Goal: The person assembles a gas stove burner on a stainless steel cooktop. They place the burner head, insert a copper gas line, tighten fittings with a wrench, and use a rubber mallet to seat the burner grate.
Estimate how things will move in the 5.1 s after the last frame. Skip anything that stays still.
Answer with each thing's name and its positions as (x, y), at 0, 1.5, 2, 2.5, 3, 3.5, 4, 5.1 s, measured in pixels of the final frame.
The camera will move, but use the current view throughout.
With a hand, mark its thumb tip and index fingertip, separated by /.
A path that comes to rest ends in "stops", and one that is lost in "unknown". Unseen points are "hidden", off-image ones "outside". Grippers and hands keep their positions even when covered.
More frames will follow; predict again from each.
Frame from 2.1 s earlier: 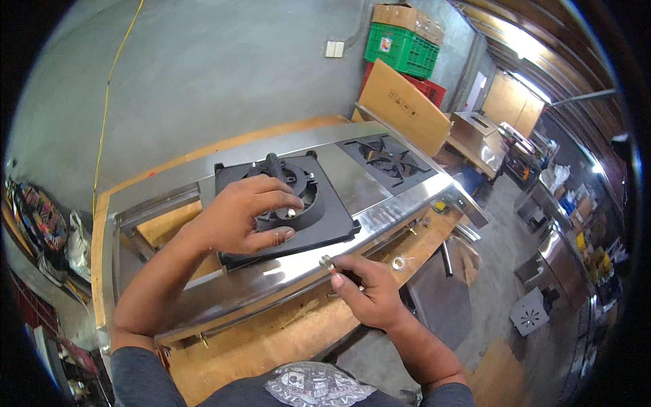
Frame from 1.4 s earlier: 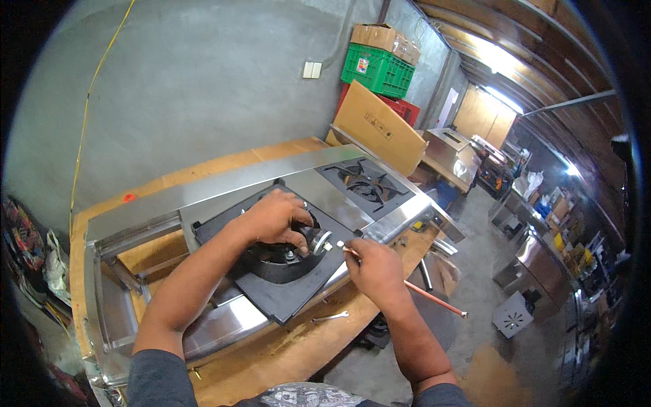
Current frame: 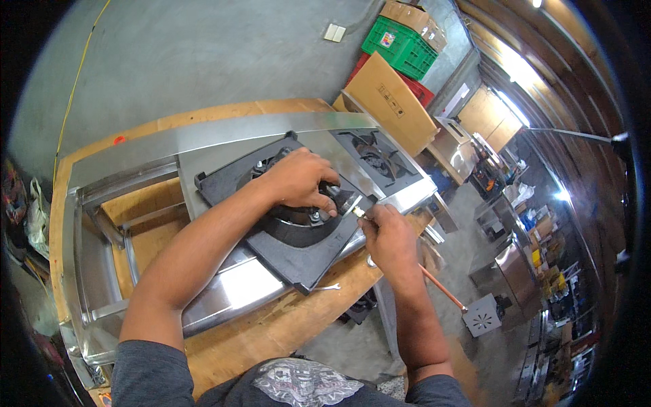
copper gas tube with end nuts: (421, 270) (368, 215) (410, 259) (404, 257) stops
long silver combination wrench: hidden hidden hidden (111, 392) (116, 366) (115, 355) (117, 359) (175, 313)
left hand: (330, 217)/(334, 185) (331, 213)/(334, 184) (320, 209)/(326, 167) (139, 369)/(142, 368) (134, 361)/(131, 362) (126, 364)/(126, 365) (132, 367)/(132, 373) (214, 322)/(207, 301)
right hand: (363, 221)/(371, 219) (359, 217)/(369, 218) (359, 226)/(366, 207) (317, 334)/(316, 330) (338, 298)/(336, 293) (338, 326)/(338, 319) (328, 324)/(329, 317) (249, 375)/(226, 366)

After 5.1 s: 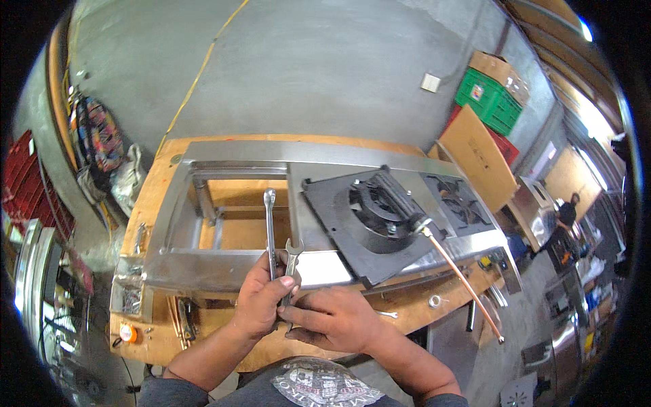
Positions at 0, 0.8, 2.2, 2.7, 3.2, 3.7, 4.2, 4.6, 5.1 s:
long silver combination wrench: (272, 242) (450, 174) (426, 213) (434, 216) (438, 214) stops
short dark open-end wrench: (289, 277) (474, 260) (443, 237) (414, 258) (460, 229) (461, 243) (462, 244) (461, 253) (419, 261)
left hand: (289, 277)/(289, 262) (443, 194)/(437, 197) (418, 233)/(423, 226) (418, 230)/(424, 228) (426, 230)/(428, 226) (430, 232)/(430, 227) (428, 230)/(431, 227) stops
right hand: (293, 335)/(282, 312) (464, 264)/(463, 258) (435, 242)/(437, 237) (416, 265)/(415, 250) (452, 230)/(461, 213) (447, 235)/(446, 236) (456, 227)/(452, 234) (459, 249)/(475, 210) (420, 280)/(408, 267)

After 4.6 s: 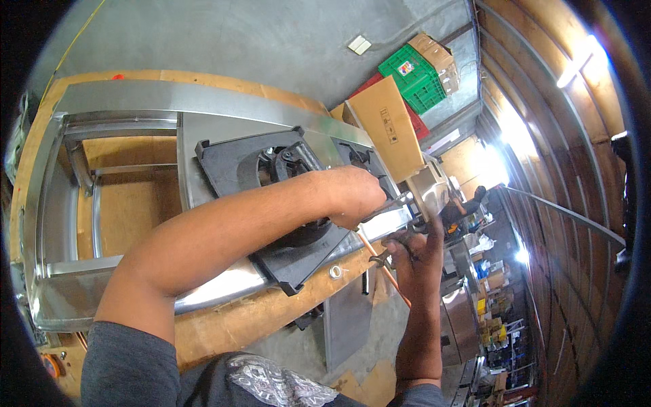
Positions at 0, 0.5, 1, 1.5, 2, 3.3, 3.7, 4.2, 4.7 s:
short dark open-end wrench: (394, 252) (342, 253) (384, 220) (352, 253) (336, 253) (389, 215) (395, 215) (341, 251) (342, 250)
right hand: (390, 246)/(416, 209) (342, 273)/(329, 260) (381, 217)/(380, 213) (349, 262)/(344, 247) (333, 267)/(321, 256) (385, 197)/(393, 182) (398, 211)/(412, 195) (342, 259)/(336, 250) (341, 248)/(387, 221)

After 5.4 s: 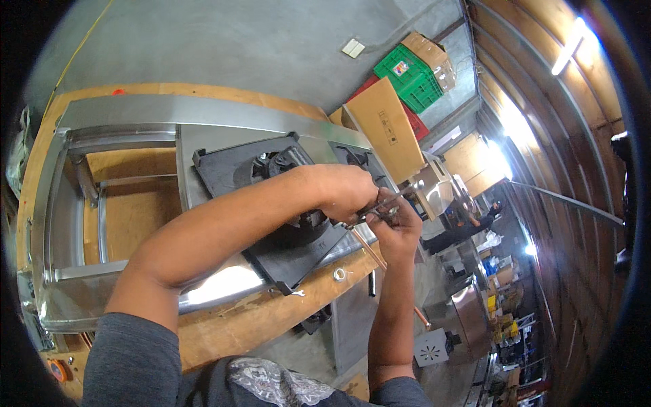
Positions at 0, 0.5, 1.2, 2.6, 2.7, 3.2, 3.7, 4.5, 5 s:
black square cast-iron burner assembly: (275, 175) (281, 187) (284, 190) (291, 180) (291, 179) (292, 184) (292, 179) (299, 175) (303, 174)
copper gas tube with end nuts: (384, 267) (377, 250) (426, 276) (442, 267) (440, 264) (440, 264) (447, 259) (455, 246) (457, 243)
long silver combination wrench: (389, 201) (392, 199) (396, 193) (381, 180) (383, 180) (388, 192) (383, 185) stops
short dark open-end wrench: (378, 214) (381, 222) hidden (366, 218) (358, 223) (353, 226) (356, 219) (364, 208) (368, 194)
left hand: (346, 221)/(349, 211) (433, 189)/(427, 193) (415, 183)/(416, 172) (411, 161)/(409, 162) (413, 163)/(411, 163) (414, 171)/(407, 178) (407, 162)/(390, 177) (401, 162)/(381, 182) (402, 167)/(382, 182)
right hand: (366, 219)/(376, 191) (366, 216)/(375, 198) (376, 211)/(377, 205) (358, 215)/(370, 205) (349, 223)/(360, 214) (342, 225)/(364, 203) (351, 216)/(367, 194) (353, 215)/(386, 183) (395, 182)/(367, 181)

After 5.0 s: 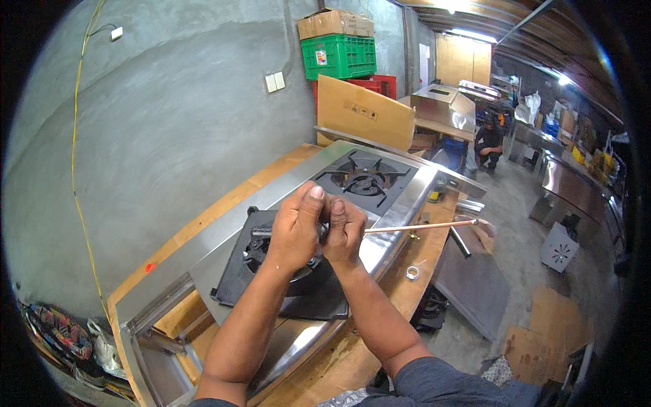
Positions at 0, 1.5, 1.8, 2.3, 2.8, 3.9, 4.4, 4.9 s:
black square cast-iron burner assembly: (264, 254) (296, 264) (295, 266) (282, 259) (285, 267) (278, 259) (270, 262) (269, 264)
long silver combination wrench: (316, 214) (310, 210) (322, 209) (328, 193) (330, 192) (321, 190) (337, 194) (342, 192)
short dark open-end wrench: (325, 226) hidden hidden (335, 206) (336, 195) (341, 186) hidden hidden
left hand: (318, 187)/(321, 210) (319, 186)/(308, 202) (332, 189)/(320, 199) (335, 206)/(334, 211) (351, 207)/(339, 206) (333, 201)/(332, 209) (340, 209)/(342, 203) (345, 209)/(342, 212)
right hand: (334, 199)/(323, 212) (325, 178)/(325, 191) (322, 166)/(325, 186) (325, 158)/(331, 169) (327, 149)/(331, 155) (327, 142)/(332, 145) (333, 211)/(335, 205) (346, 183)/(345, 185)

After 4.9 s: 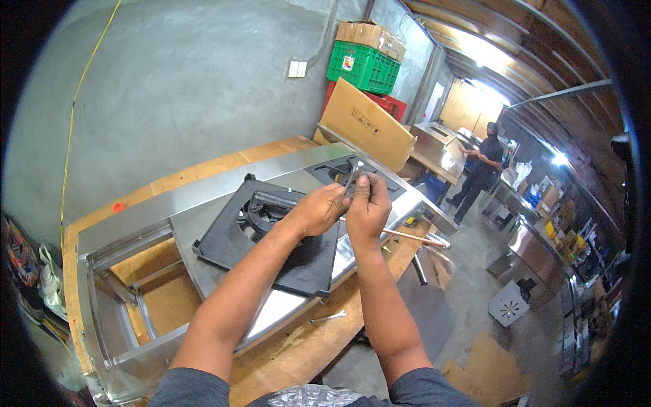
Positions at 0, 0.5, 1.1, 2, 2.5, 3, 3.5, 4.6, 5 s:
black square cast-iron burner assembly: (267, 229) (269, 227) (267, 230) (270, 236) (276, 237) (270, 234) (267, 241) stops
copper gas tube with end nuts: (395, 233) (396, 233) (396, 232) (399, 225) (410, 228) (396, 225) stops
long silver combination wrench: (350, 184) (346, 183) (338, 200) (337, 191) (341, 192) (338, 177) (336, 173) (299, 337) (354, 318)
short dark open-end wrench: hidden hidden (348, 179) (345, 178) (353, 179) (359, 186) (376, 239) (330, 312) (385, 282)
left hand: (351, 199)/(342, 203) (352, 204)/(344, 202) (347, 212)/(348, 192) (354, 202)/(347, 192) (358, 199)/(349, 193) (342, 196)/(336, 195) (346, 175)/(344, 179) (307, 349)/(294, 345) (315, 240)/(312, 209)
right hand: (362, 176)/(358, 178) (361, 167)/(350, 174) (326, 157)/(349, 164) (328, 151)/(347, 153) (331, 156)/(351, 157) (348, 171)/(344, 178) (357, 228)/(354, 240) (333, 315)/(324, 309) (368, 237)/(356, 233)

